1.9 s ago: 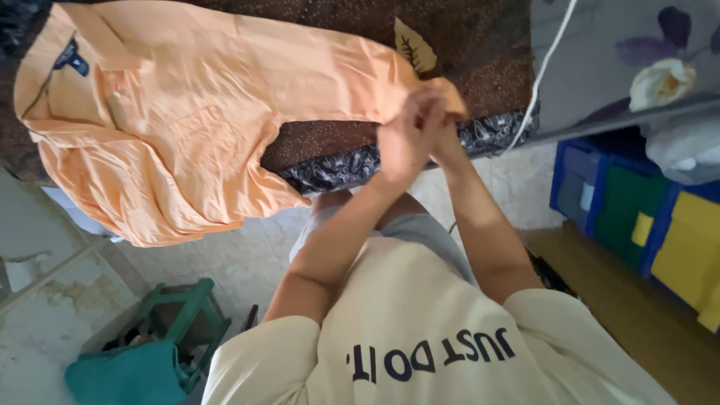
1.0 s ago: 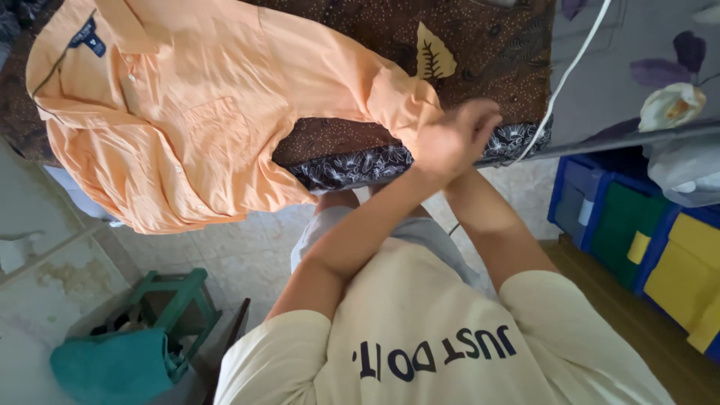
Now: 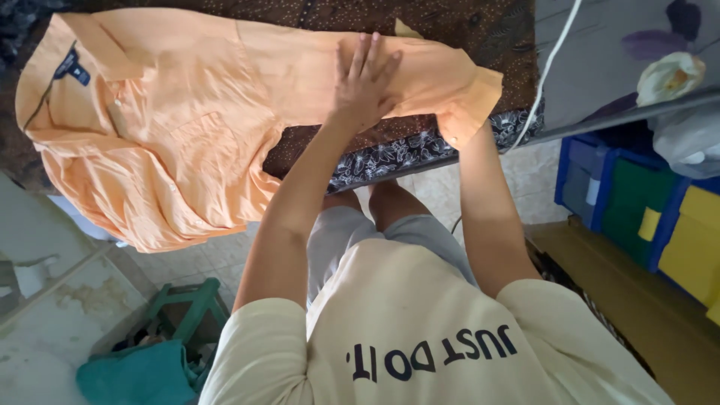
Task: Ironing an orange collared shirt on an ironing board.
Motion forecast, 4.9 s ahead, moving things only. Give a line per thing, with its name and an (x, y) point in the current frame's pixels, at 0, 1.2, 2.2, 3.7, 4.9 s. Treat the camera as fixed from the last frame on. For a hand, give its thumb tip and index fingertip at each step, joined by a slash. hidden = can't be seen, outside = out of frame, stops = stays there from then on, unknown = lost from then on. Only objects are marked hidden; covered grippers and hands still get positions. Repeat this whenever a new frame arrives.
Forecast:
orange collared shirt: (205, 126) (202, 120) (199, 119) (193, 126) (185, 141)
grey electric clothes iron: hidden hidden hidden (497, 14) (285, 91)
left hand: (401, 98)/(400, 52) (457, 99)/(460, 46) (459, 81)/(460, 45) (442, 189)/(427, 135) (292, 145)/(293, 136)
right hand: (468, 82)/(454, 67) (489, 102)/(481, 105) (478, 102)/(477, 96) outside (268, 89)/(290, 77)

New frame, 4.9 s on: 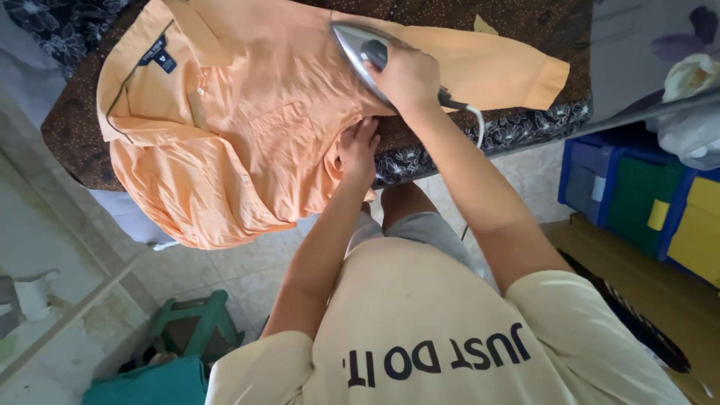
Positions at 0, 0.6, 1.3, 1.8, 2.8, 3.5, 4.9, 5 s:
orange collared shirt: (270, 118) (270, 118) (277, 118) (274, 117) (282, 119) (283, 117) (286, 124) (285, 125)
grey electric clothes iron: (382, 65) (441, 74) (363, 63) (424, 79) (473, 82) (484, 57) (494, 95) (494, 95)
left hand: (370, 124)/(367, 117) (368, 115)/(368, 116) (348, 150)/(353, 141) (371, 111)/(374, 111) (398, 115)/(400, 117) (413, 108)/(414, 112) (356, 113)/(359, 112) (351, 114)/(354, 120)
right hand: (367, 63)/(388, 51) (427, 76)/(453, 64) (355, 49)/(379, 46) (409, 83)/(435, 70) (460, 104)/(476, 84) (477, 60)/(501, 45) (485, 119)/(499, 99) (484, 119)/(500, 98)

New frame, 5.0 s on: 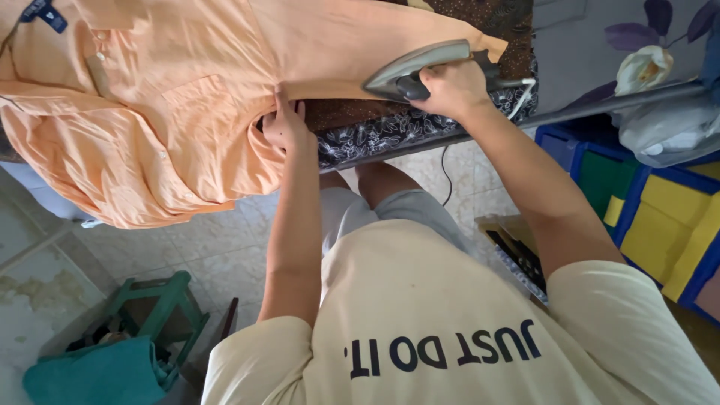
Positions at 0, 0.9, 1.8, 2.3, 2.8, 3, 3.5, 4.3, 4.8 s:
orange collared shirt: (200, 96) (197, 92) (190, 84) (203, 89) (200, 78) (197, 76) (186, 75) (186, 82) (180, 81)
grey electric clothes iron: (422, 73) (349, 81) (473, 54) (426, 56) (331, 42) (348, 47) (266, 11) (284, 37) (452, 54)
left hand: (277, 87)/(284, 94) (271, 108)/(276, 113) (287, 101)/(290, 112) outside outside outside outside (253, 130)/(254, 125) (256, 130)/(257, 125)
right hand: (413, 99)/(428, 77) (337, 101)/(353, 89) (473, 39)/(497, 50) (421, 52)/(448, 54) (322, 38)/(351, 41) (343, 44)/(369, 55) (251, 11)/(288, 16) (280, 37)/(309, 35) (452, 36)/(478, 55)

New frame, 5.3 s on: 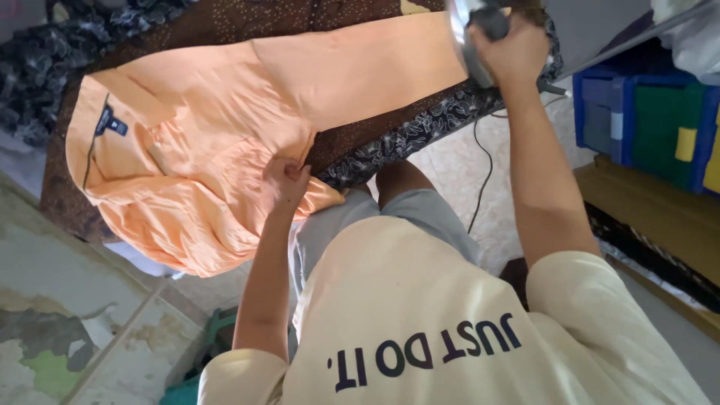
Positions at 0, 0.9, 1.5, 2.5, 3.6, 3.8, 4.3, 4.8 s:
orange collared shirt: (225, 146) (230, 151) (242, 143) (221, 148) (218, 153) (221, 152) (227, 147) (221, 151)
grey electric clothes iron: (481, 36) (325, 83) (308, 77) (189, 66) (197, 70) (162, 71) (326, 43) (298, 78)
left hand: (300, 166)/(296, 168) (201, 117)/(193, 108) (252, 35)/(229, 41) (66, 58)/(75, 70) (103, 108)/(78, 114) (101, 106)/(80, 115) (97, 103)/(77, 109) (149, 122)/(120, 122)
right hand: (478, 22)/(510, 25) (318, 83)/(347, 70) (299, 81)/(325, 60) (176, 80)/(196, 56) (188, 83)/(203, 59) (145, 83)/(163, 63) (315, 46)/(349, 35) (292, 78)/(320, 76)

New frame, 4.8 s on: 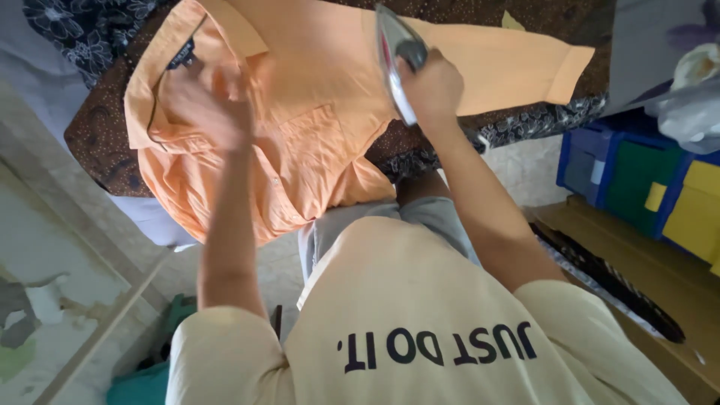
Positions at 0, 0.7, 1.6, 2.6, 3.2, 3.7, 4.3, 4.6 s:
grey electric clothes iron: (402, 62) (445, 111) (440, 94) (516, 99) (630, 65) outside outside outside
left hand: (242, 70)/(211, 63) (357, 133)/(363, 124) (356, 134)/(362, 125) (360, 135)/(365, 126) (365, 132)/(369, 125) (389, 153)/(379, 135) (348, 181)/(329, 173) (249, 161)/(216, 171)
right hand: (398, 61)/(423, 65) (419, 105)/(445, 101) (403, 86)/(429, 84) (480, 81)/(502, 88) (593, 46)/(617, 58) outside outside outside

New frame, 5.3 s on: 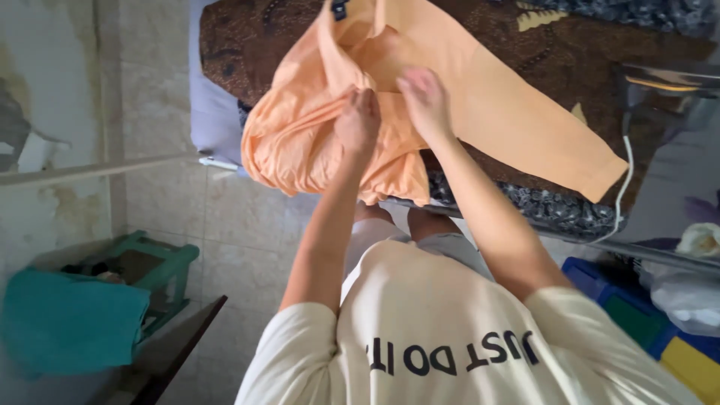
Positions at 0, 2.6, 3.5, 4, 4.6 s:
orange collared shirt: (388, 107) (509, 229) (507, 123) stops
left hand: (370, 94)/(367, 99) (264, 64)/(254, 68) (299, 22)/(290, 21) outside/(273, 10) (280, 21)/outside
right hand: (401, 84)/(406, 76) outside (432, 105)/(435, 99) (435, 121)/(434, 105) (432, 128)/(429, 110)

